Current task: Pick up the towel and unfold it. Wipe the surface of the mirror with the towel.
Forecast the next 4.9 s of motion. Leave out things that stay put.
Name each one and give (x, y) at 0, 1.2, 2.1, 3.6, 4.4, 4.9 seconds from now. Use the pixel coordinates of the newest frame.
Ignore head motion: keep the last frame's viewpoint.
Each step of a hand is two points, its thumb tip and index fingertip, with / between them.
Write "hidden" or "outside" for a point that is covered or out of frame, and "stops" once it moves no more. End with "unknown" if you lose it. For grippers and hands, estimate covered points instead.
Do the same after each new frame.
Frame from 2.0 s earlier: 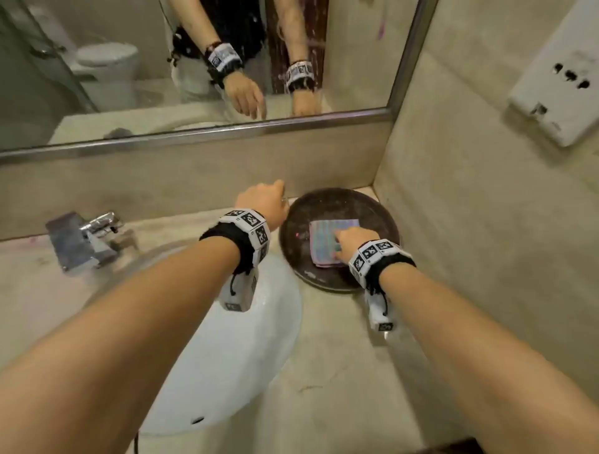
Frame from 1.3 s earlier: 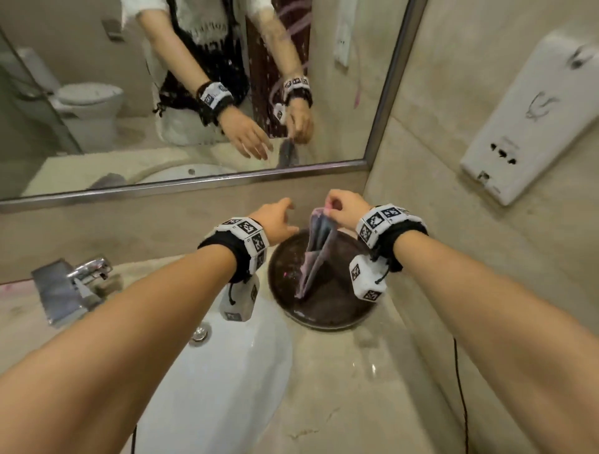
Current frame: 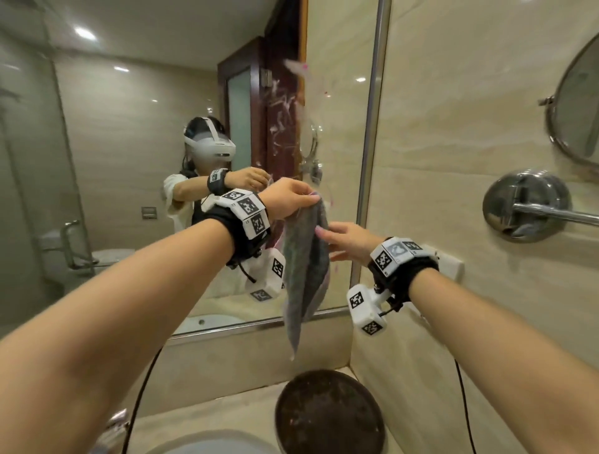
blue and pink towel: (305, 262) (307, 217) (303, 178) (294, 84) (301, 84) (287, 72)
left hand: (321, 197)/(319, 205) (301, 175)/(305, 172) (289, 136)/(298, 137) (278, 59)/(274, 44) (248, 94)/(237, 68) (244, 110)/(228, 85)
right hand: (312, 226)/(307, 238) (318, 174)/(314, 168) (312, 182)/(309, 141) (310, 88)/(306, 58) (280, 80)/(285, 49) (267, 73)/(264, 42)

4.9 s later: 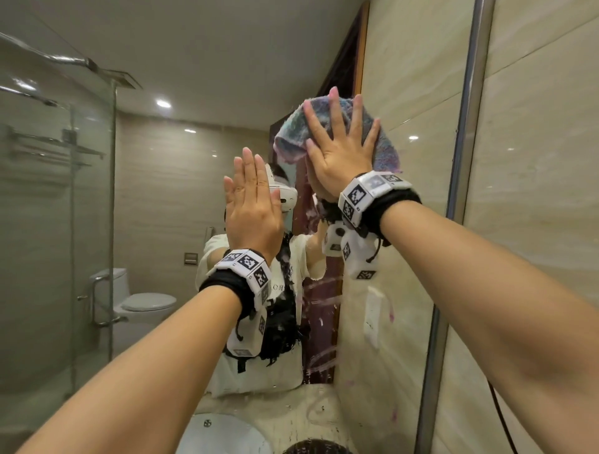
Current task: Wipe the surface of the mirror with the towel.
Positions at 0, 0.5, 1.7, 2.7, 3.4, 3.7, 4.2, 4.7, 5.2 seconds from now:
blue and pink towel: (335, 139) (346, 218) (399, 179) (399, 167) (398, 199) (346, 187) (317, 242) (325, 223) (321, 260)
left hand: (272, 187)/(254, 156) (278, 206)/(264, 175) (289, 231)/(274, 198) (287, 228)/(271, 195) (287, 227)/(271, 193) (273, 231)/(254, 193) (247, 252)/(235, 216) (249, 253)/(235, 217) (251, 256)/(236, 220)
right hand: (308, 141)/(307, 102) (317, 231)/(310, 197) (376, 177)/(396, 142) (376, 165)/(398, 131) (375, 197)/(397, 161) (314, 193)/(328, 153) (287, 264)/(279, 223) (290, 233)/(292, 195) (294, 285)/(280, 251)

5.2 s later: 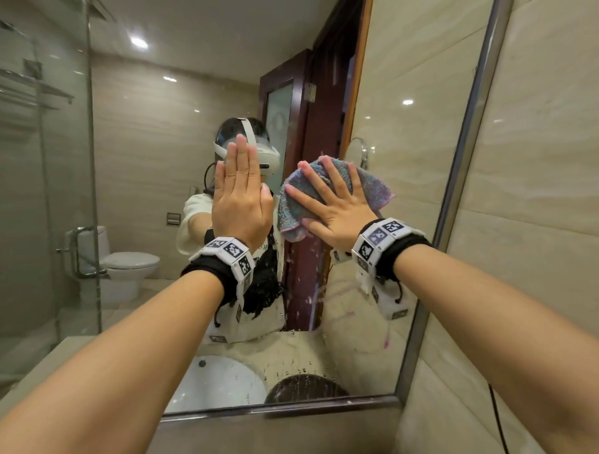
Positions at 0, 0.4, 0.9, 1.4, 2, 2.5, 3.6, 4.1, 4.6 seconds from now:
blue and pink towel: (331, 195) (393, 187) (358, 200) (349, 226) (393, 228) (330, 216) (365, 302) (315, 303) (363, 307)
left hand: (262, 186)/(248, 148) (265, 206)/(252, 171) (267, 206)/(251, 170) (269, 204)/(252, 170) (270, 204)/(252, 169) (270, 206)/(253, 171) (275, 255)/(262, 223) (261, 309)/(254, 278) (261, 332)/(248, 304)
right hand: (303, 219)/(289, 186) (367, 182)/(390, 146) (325, 201)/(345, 166) (319, 246)/(313, 212) (376, 215)/(413, 200) (300, 225)/(311, 188) (342, 310)/(346, 273) (299, 330)/(282, 299) (350, 318)/(340, 284)

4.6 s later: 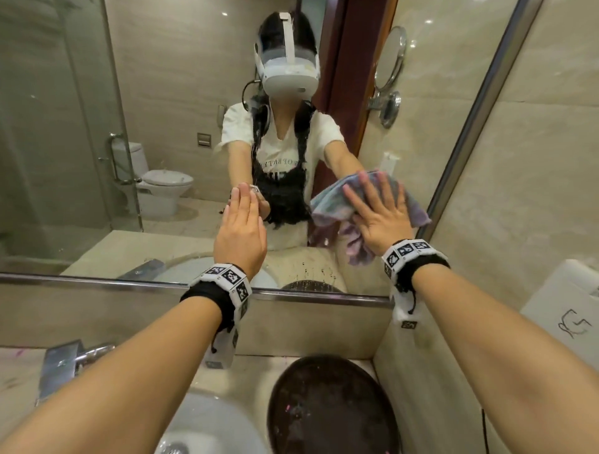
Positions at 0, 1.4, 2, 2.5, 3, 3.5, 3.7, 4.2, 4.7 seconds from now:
blue and pink towel: (365, 208) (336, 285) (350, 293) (303, 254) (280, 278) (262, 210) (238, 260) (197, 192) (204, 227)
left hand: (259, 218)/(251, 195) (263, 267)/(258, 238) (279, 287)/(274, 257) (213, 290)/(206, 259) (177, 273)/(158, 243) (120, 279)/(82, 278) (91, 295)/(54, 301) (6, 318)/outside outside
right hand: (350, 218)/(344, 183) (329, 301)/(312, 270) (347, 313)/(363, 281) (279, 264)/(283, 234) (258, 298)/(238, 280) (243, 232)/(231, 200) (228, 282)/(204, 266) (168, 232)/(170, 175) (192, 269)/(171, 228)

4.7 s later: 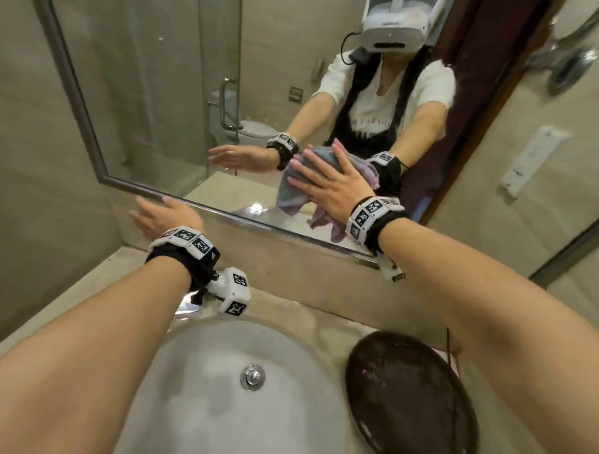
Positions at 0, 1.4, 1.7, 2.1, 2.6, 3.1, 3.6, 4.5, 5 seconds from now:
blue and pink towel: (326, 183) outside outside outside outside outside (562, 181) (398, 237) (251, 194)
left hand: (161, 200)/(135, 199) (361, 47)/(326, 28) (398, 25)/(363, 2) outside outside outside (424, 106)/(399, 80) (240, 188)/(222, 170) outside
right hand: (307, 221)/(294, 178) outside outside outside outside outside (534, 164)/(583, 150) (396, 224)/(417, 247) (240, 176)/(263, 203)

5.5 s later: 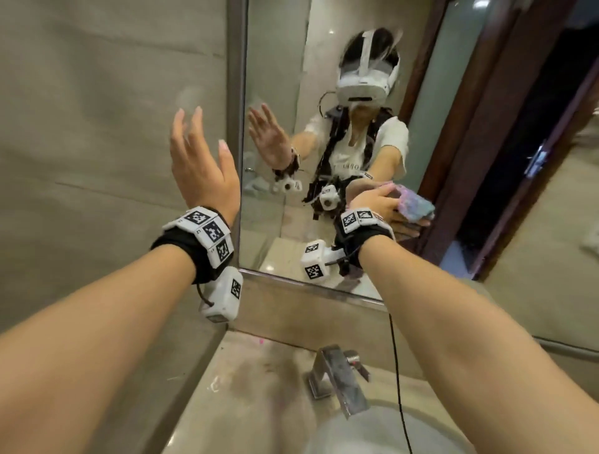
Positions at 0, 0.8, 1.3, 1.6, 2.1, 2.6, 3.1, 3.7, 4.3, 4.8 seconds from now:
blue and pink towel: (404, 202) outside outside outside outside outside (286, 21) (450, 22) outside outside
left hand: (219, 143)/(196, 113) outside outside outside outside outside outside (210, 37)/outside (227, 53)/(198, 19) (224, 57)/(194, 22)
right hand: (388, 186)/(403, 203) outside outside outside outside outside (259, 61)/(249, 13) (397, 38)/outside outside outside

